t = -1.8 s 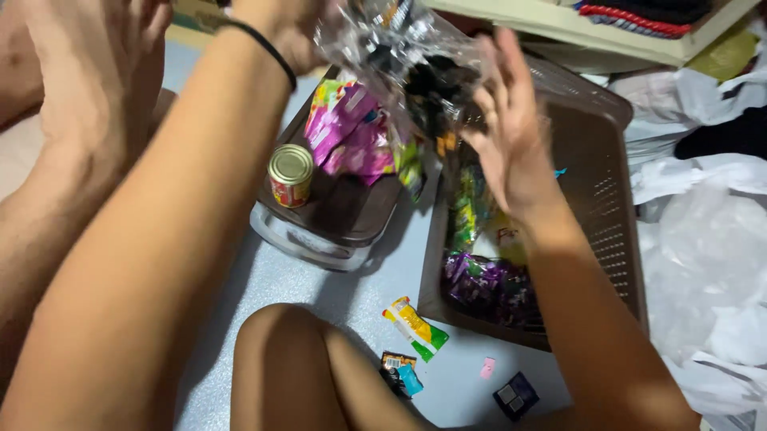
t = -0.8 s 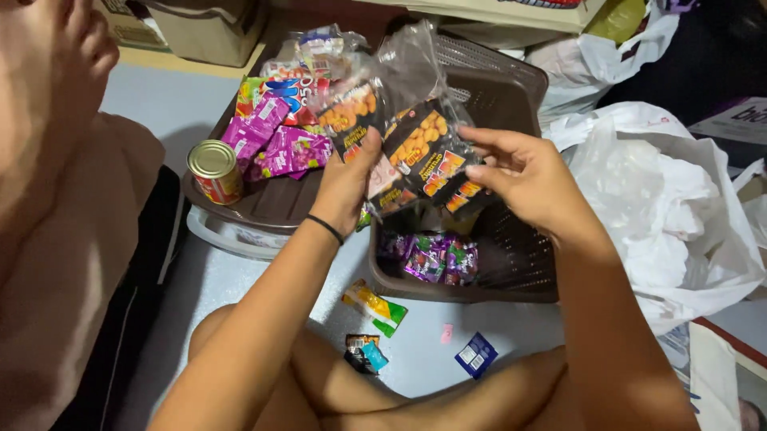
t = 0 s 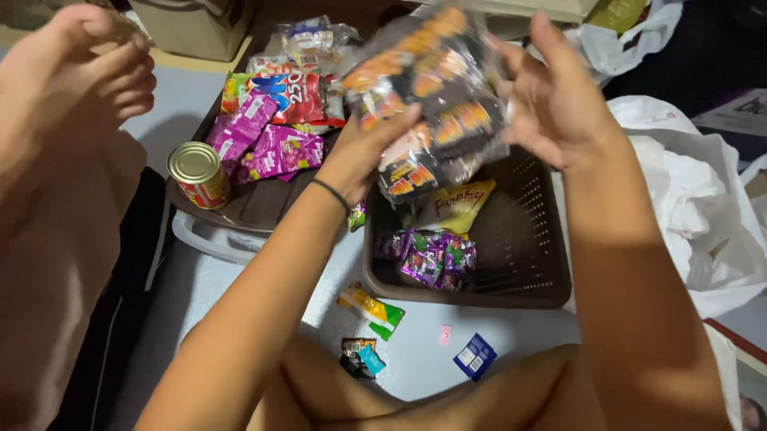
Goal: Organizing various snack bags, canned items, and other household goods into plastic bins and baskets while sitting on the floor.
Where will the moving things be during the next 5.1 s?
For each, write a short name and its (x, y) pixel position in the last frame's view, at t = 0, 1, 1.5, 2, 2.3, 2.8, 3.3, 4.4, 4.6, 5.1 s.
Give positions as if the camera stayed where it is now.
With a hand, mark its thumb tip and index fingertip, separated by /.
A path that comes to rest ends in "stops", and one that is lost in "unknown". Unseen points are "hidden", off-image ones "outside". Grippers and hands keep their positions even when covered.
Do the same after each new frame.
clear bag of black and orange snack packets: (425, 102) (395, 166) hidden hidden hidden hidden hidden hidden hidden hidden
white and orange Danish biscuit pack in clear bag: (294, 57) (294, 57) (294, 57) (294, 57) (294, 57) (294, 57) (271, 54) (335, 30) (319, 43) (280, 31)
left hand: (411, 108)/(408, 106) (378, 105)/(370, 89) (356, 128)/(343, 98) (327, 147)/(310, 105) (327, 143)/(307, 99) (326, 145)/(302, 99) (321, 142)/(297, 101) (325, 147)/(300, 107) stops
right hand: (462, 92)/(462, 55) (387, 143)/(388, 145) (374, 74)/(367, 66) (348, 103)/(354, 67) (341, 76)/(334, 48) (291, 71)/(270, 42) (289, 83)/(286, 51) outside (365, 34)/(357, 29) (353, 8)/outside

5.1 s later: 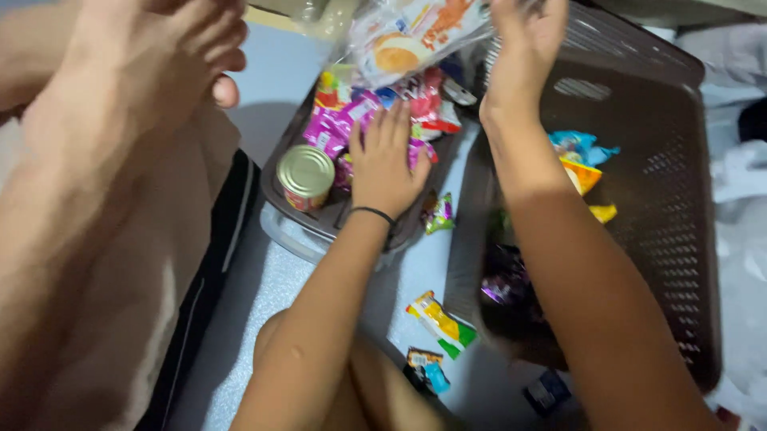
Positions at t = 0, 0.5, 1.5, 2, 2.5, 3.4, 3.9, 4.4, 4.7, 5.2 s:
white and orange Danish biscuit pack in clear bag: (419, 34) (601, 217) (589, 259) (568, 273) (603, 256) (545, 244) (538, 221) (436, 170) (342, 159) (340, 192)
left hand: (422, 153)/(402, 106) (452, 154)/(442, 120) (545, 209)/(533, 205) (561, 215)/(540, 188) (599, 246)/(558, 170) (547, 169)/(539, 160) (515, 156)/(507, 142) (420, 220)/(376, 167) (382, 242)/(374, 188) (450, 261)/(445, 218)
right hand: outside (689, 216)/(678, 201) (671, 237)/(677, 237) (540, 297)/(580, 232) (571, 278)/(602, 244) (542, 291)/(554, 245) (541, 282)/(578, 234) (461, 225)/(480, 172) (382, 219)/(373, 181) (631, 234)/(627, 217)

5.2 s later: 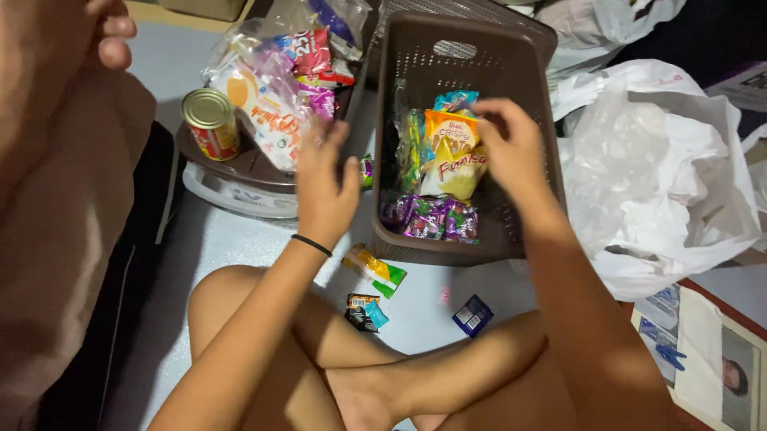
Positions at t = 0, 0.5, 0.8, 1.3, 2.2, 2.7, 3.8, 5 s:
brown perforated plastic basket: (467, 138) (486, 128) (506, 122) (511, 123) (497, 137) stops
green and purple snack packets: (366, 172) (366, 172) (366, 172) (370, 165) (513, 116) (513, 140) hidden hidden
small black and orange snack packet: (362, 311) (362, 311) (362, 311) (362, 311) (362, 311) (362, 311) (362, 311) (363, 259)
left hand: (351, 162)/(340, 123) (417, 179)/(415, 139) (446, 155)/(426, 129) (380, 202)/(380, 189) (497, 91)/(513, 90) (488, 156)/(462, 119) (366, 158)/(364, 145) (365, 240)/(358, 246)
right hand: (479, 122)/(475, 109) (527, 183)/(524, 158) (540, 161)/(535, 141) (516, 161)/(512, 148) (498, 174)/(525, 86) (509, 161)/(514, 128) (432, 171)/(422, 169) (368, 263)/(369, 252)

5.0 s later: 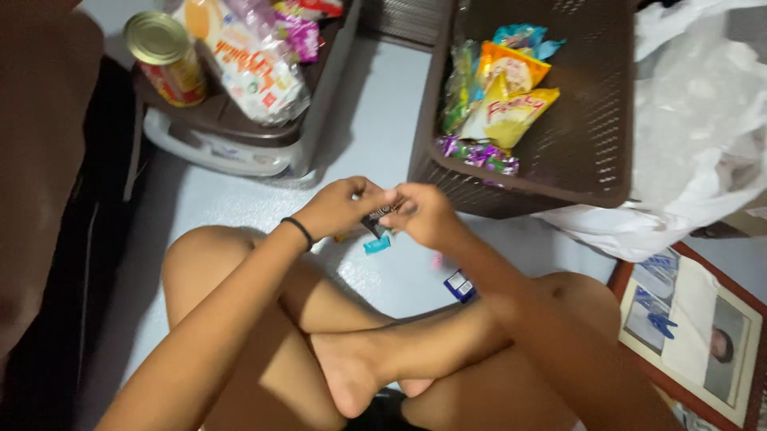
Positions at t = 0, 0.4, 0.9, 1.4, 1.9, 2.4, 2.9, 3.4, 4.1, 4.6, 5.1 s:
small black and orange snack packet: (380, 217) (381, 156) (428, 62) (527, 77) outside outside (497, 40) (492, 54) (478, 52) hidden hidden
small light blue candy packet: (376, 244) (389, 229) (457, 188) hidden hidden hidden hidden hidden hidden hidden hidden
yellow and green snack packet: (345, 235) (369, 211) (371, 199) stops
strip of magenta snack packets: (297, 36) (297, 36) (297, 36) (297, 36) (297, 36) (297, 36) (297, 36) (297, 36) (297, 36) (297, 36) (302, 19)
left hand: (385, 195)/(375, 203) (379, 135)/(373, 136) (433, 68)/(414, 34) (538, 81)/(522, 56) (519, 4)/(511, 1) (495, 36)/(476, 29) (506, 130)/(505, 89) (519, 143)/(504, 103) (508, 143)/(492, 131) (526, 80)/(505, 90) (356, 115)/(346, 82)
right hand: (384, 222)/(386, 209) (394, 238)/(390, 225) (465, 200)/(456, 182) (568, 24)/(576, 0) (554, 2)/outside (545, 8)/outside (507, 53)/(503, 24) (497, 66)/(492, 62) (483, 83)/(473, 64) outside (315, 56)/(310, 13)

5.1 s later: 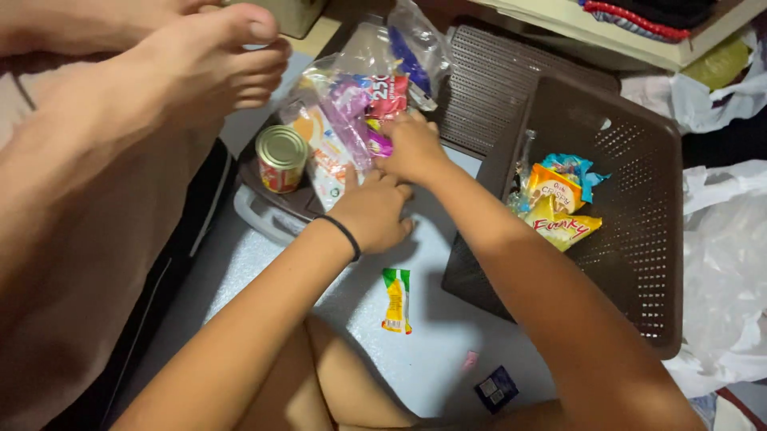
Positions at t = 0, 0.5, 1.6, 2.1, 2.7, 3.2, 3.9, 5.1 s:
strip of magenta snack packets: (374, 138) (513, 151) (572, 216) (530, 209) (580, 245) (604, 189) (573, 213) (528, 246)
left hand: (409, 228)/(404, 196) (469, 206)/(457, 118) (583, 197)/(566, 164) (545, 160)/(537, 149) (563, 268)/(547, 225) (576, 191)/(554, 194) (549, 215)/(536, 211) (487, 262)/(479, 252)
right hand: (379, 166)/(381, 133) (552, 153)/(552, 140) (583, 227)/(577, 230) (534, 268)/(521, 256) (629, 226)/(592, 229) (692, 223)/(661, 162) (607, 189)/(602, 195) (530, 288)/(518, 277)

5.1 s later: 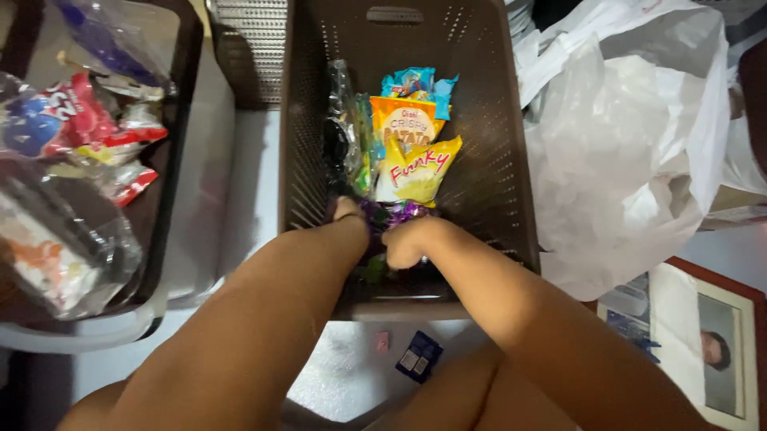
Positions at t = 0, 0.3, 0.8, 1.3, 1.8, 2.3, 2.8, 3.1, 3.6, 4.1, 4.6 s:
strip of magenta snack packets: (389, 218) (367, 246) stops
strip of red, yellow and white snack packets: (122, 156) (122, 156) (122, 156) (122, 156) (116, 147) (138, 112) (219, 124) (265, 148) (339, 144) (354, 252) (367, 244)
red and blue 250 juice pouch: (50, 117) (50, 117) (50, 117) (54, 117) (80, 100) stops
left hand: (360, 250)/(354, 238) (382, 207)/(376, 184) (131, 215)/(98, 185) (137, 221)/(108, 199) (141, 220)/(82, 186) (140, 211)/(36, 173) (136, 204)/(162, 182) (216, 191)/(210, 152) (292, 219)/(280, 185) (322, 258)/(327, 247) (341, 231)/(345, 244)
right hand: (403, 264)/(395, 253) (398, 199)/(403, 193) (92, 111)/(63, 95) (60, 106)/(61, 97) (106, 167)/(61, 129) (145, 77)/(144, 80) (255, 118)/(231, 111) (276, 167)/(256, 169) (309, 205)/(301, 211) (320, 271)/(318, 245) (361, 231)/(353, 235)

